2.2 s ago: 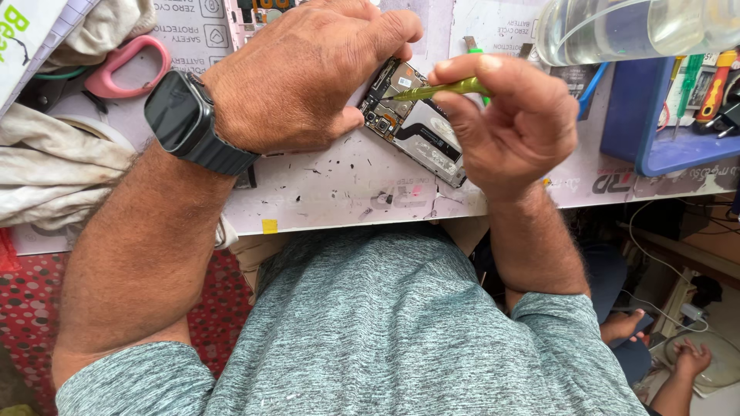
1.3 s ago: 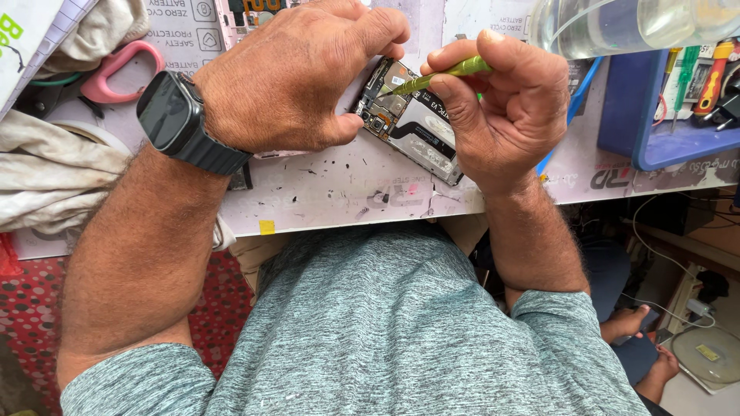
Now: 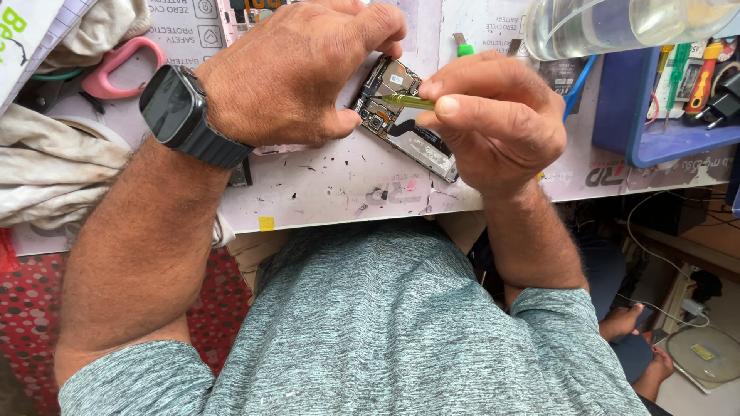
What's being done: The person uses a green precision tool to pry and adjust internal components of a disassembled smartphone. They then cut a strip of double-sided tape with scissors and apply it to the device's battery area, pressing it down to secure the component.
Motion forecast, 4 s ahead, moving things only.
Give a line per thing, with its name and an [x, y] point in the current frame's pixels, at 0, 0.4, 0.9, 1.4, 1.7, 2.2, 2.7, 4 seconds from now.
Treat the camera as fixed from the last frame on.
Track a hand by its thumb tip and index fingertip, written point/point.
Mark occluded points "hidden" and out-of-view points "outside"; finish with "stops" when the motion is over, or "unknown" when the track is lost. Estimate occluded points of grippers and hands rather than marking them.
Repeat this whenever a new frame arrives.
green precision screwdriver: [419, 103] [420, 96] [490, 59] [425, 105] [425, 108] [427, 110] [419, 102] [594, 78]
disassembled smartphone: [409, 120] [411, 121] [417, 118] [409, 111] [407, 112] [411, 111] [419, 96] [428, 115]
left hand: [360, 106]/[388, 48] [360, 106]/[389, 51] [360, 98]/[391, 46] [362, 102]/[392, 44] [359, 105]/[390, 43] [366, 108]/[394, 43] [366, 105]/[412, 22] [359, 115]/[398, 38]
right hand: [417, 126]/[441, 104] [413, 113]/[440, 71] [423, 103]/[453, 31] [390, 134]/[407, 72] [389, 133]/[405, 72] [390, 133]/[408, 73] [395, 123]/[424, 59] [589, 74]/[598, 75]

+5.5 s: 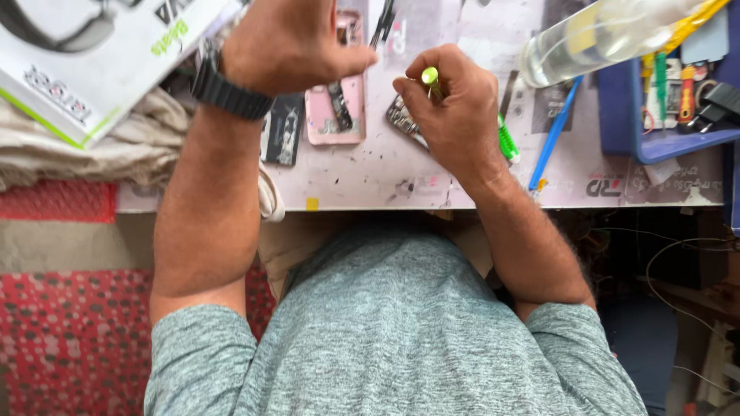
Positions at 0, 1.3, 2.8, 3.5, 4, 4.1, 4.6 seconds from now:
green precision screwdriver: [432, 81] [487, 54] [468, 67] [457, 49] [458, 36] [456, 43] [479, 40]
small black plastic phone bracket: hidden [415, 51] [408, 53] [407, 44] [398, 28] stops
right hand: [398, 79]/[413, 72] [429, 57]/[455, 45] [417, 68]/[421, 55] [414, 61]/[411, 36] [417, 45]/[415, 28] [411, 59]/[414, 34] [423, 53]/[425, 37]

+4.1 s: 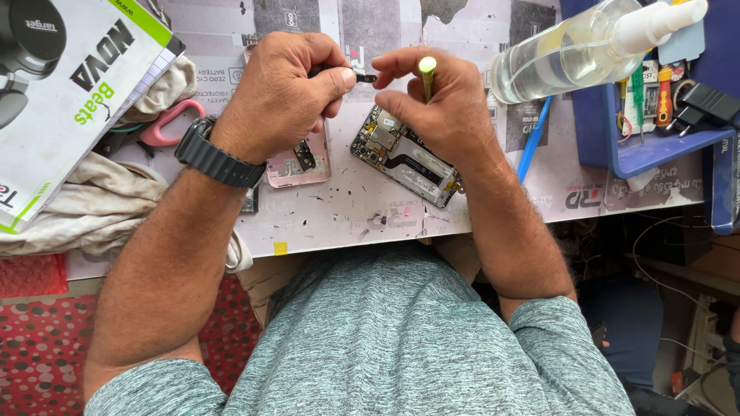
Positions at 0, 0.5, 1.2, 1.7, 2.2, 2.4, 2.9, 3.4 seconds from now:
green precision screwdriver: [428, 77] [452, 76] [421, 97] [379, 97] [345, 98] [378, 78] [327, 144] [433, 155]
small black plastic phone bracket: [362, 77] [367, 73] [324, 103] [288, 121] [288, 121] [288, 121] [288, 121] hidden
left hand: [351, 74]/[353, 87] [311, 23]/[336, 64] [315, 84]/[313, 81] [267, 105]/[270, 89] [290, 58]/[291, 50] [319, 78]/[325, 63] unknown
right hand: [380, 96]/[381, 70] [393, 90]/[394, 73] [369, 100]/[372, 93] [361, 100]/[364, 96] [353, 97]/[358, 85] [363, 88]/[367, 83] [321, 136]/[316, 121] [404, 185]/[424, 131]

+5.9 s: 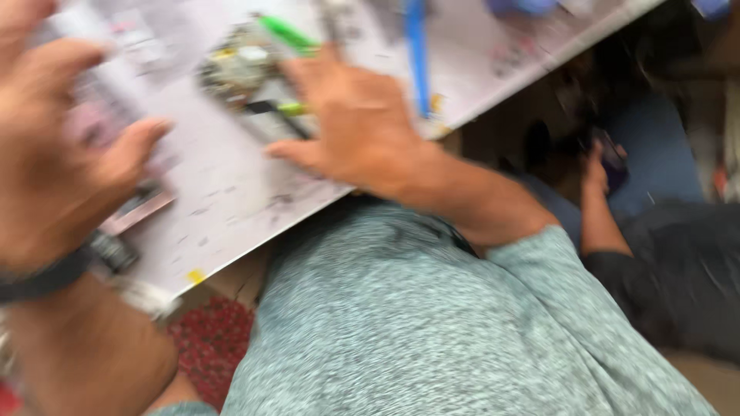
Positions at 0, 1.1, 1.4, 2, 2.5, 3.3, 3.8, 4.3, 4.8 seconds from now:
green precision screwdriver: [293, 110] [368, 72] [308, 65] [298, 74] [303, 66] [298, 55] [285, 62] [324, 41] [321, 42]
disassembled smartphone: [260, 95] [268, 116] [268, 116] [268, 116] [265, 117] [262, 114] [266, 118] [272, 113] [238, 119]
green utility knife: [289, 36] [332, 40] [303, 8] stops
right hand: [277, 149]/[296, 64] [326, 82]/[344, 53] [279, 68]/[279, 43] [290, 82]/[272, 49] [298, 75]/[278, 59] [286, 70]/[280, 63] [293, 67]/[295, 68] [287, 73]/[296, 77] [266, 75]/[278, 69]

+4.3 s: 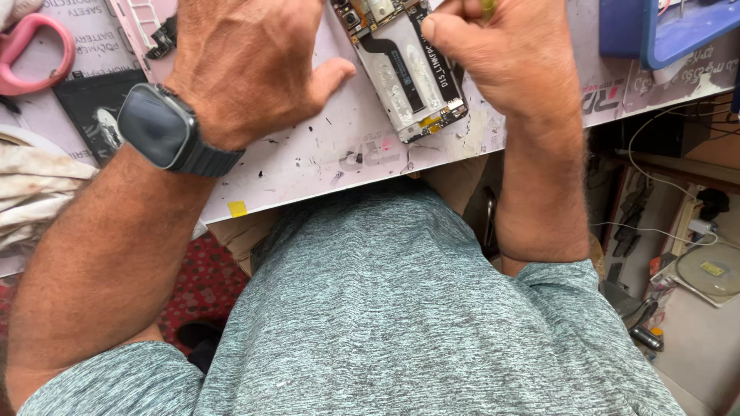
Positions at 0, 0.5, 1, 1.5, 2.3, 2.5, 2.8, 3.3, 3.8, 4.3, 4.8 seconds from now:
green precision screwdriver: [488, 7] [507, 3] outside [478, 2] [478, 7] [476, 10] [475, 12] [477, 11] [485, 8] stops
disassembled smartphone: [401, 60] [392, 50] [364, 42] [365, 49] [368, 52] [368, 55] [367, 56] [368, 55] [369, 59] stops
right hand: [432, 25]/[441, 33] [436, 16]/[444, 15] [410, 19]/outside [412, 28]/[399, 10] [411, 41]/[405, 17] [411, 41]/[406, 18] [412, 45]/[405, 22] [412, 45]/[406, 20] [428, 19]/[411, 25] [429, 18]/[416, 37] [428, 20]/[417, 32]

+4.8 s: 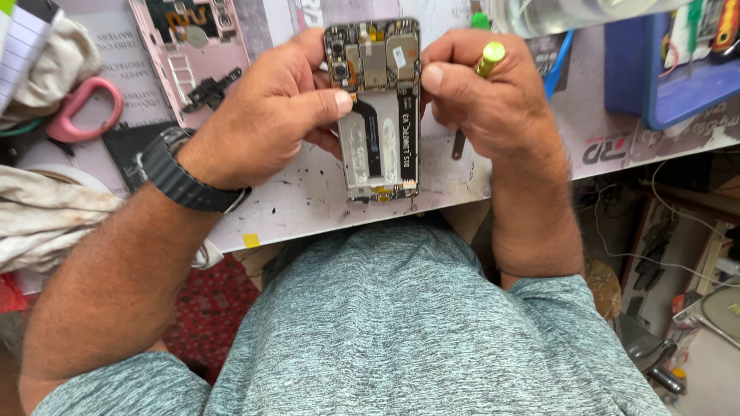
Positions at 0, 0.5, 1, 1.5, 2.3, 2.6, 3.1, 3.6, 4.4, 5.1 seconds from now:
green precision screwdriver: [488, 61] [485, 56] [482, 68] [467, 84] [473, 86] [474, 86] [469, 90] [472, 88] [466, 93] [471, 82]
disassembled smartphone: [376, 111] [375, 105] [366, 89] [360, 77] [364, 81] [362, 79] [363, 81] [364, 81] [360, 82] [366, 88]
left hand: [347, 98]/[370, 58] [347, 97]/[373, 71] [330, 75]/[350, 75] [325, 54]/[346, 38] [323, 58]/[346, 18] [323, 57]/[345, 15] [326, 66]/[348, 13] [325, 62]/[346, 14] [321, 57]/[341, 41] [334, 75]/[355, 21]
right hand: [434, 74]/[424, 83] [433, 67]/[428, 81] [430, 114]/[413, 43] [415, 142]/[403, 16] [419, 133]/[403, 22] [420, 134]/[402, 22] [412, 131]/[398, 32] [415, 127]/[395, 30] [417, 148]/[394, 38] [428, 108]/[389, 40]

